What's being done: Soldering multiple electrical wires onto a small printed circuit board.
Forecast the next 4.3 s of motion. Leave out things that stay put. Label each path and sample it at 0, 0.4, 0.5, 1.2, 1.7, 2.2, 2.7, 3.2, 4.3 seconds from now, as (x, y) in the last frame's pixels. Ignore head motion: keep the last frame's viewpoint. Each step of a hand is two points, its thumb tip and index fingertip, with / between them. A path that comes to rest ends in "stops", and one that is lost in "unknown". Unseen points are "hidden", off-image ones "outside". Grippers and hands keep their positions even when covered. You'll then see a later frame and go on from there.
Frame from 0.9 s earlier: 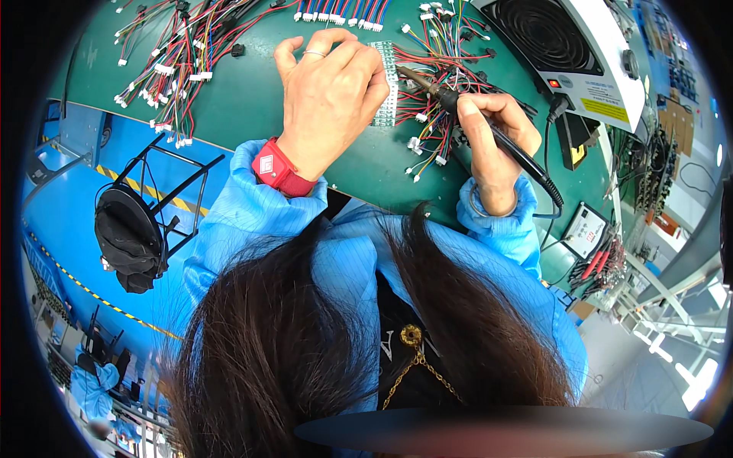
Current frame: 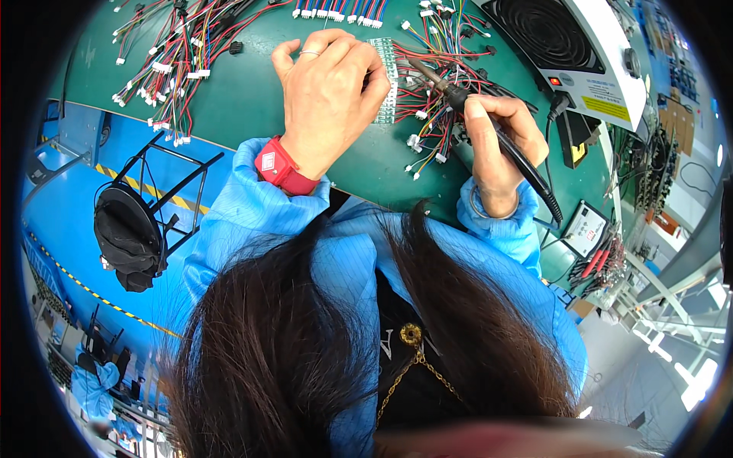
thin solder wire: (325, 23) (325, 22) (325, 22) (326, 21) (325, 21) (325, 21) (323, 22) (324, 20) (321, 49)
left hand: (377, 68)/(372, 69) (378, 69)/(373, 70) (378, 70)/(372, 70) (381, 71)/(377, 69) (378, 70)/(377, 69) (377, 69)/(377, 67) (377, 69)/(376, 65) (379, 66)/(378, 63) (321, 59)/(317, 57)
right hand: (466, 102)/(471, 100) (461, 105)/(465, 101) (461, 105)/(465, 102) (460, 102)/(465, 100) (463, 104)/(467, 101) (462, 105)/(466, 103) (460, 105)/(464, 102) (460, 104)/(465, 102) (436, 117)/(451, 97)

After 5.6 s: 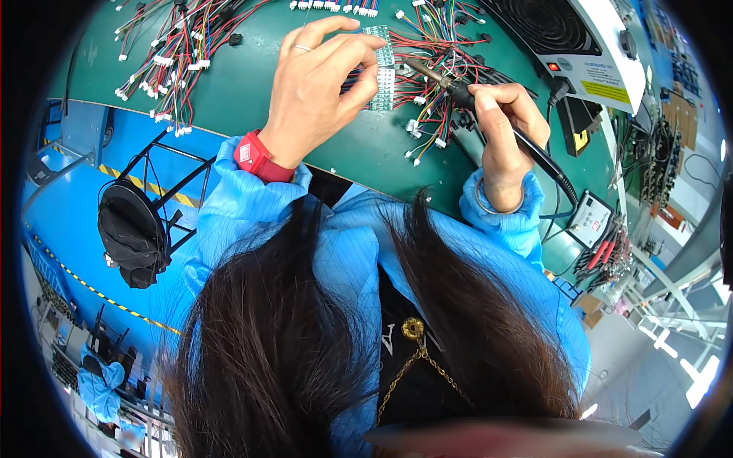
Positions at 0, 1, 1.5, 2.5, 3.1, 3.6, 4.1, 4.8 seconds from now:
right hand: (479, 96)/(475, 90) (459, 94)/(462, 92) stops

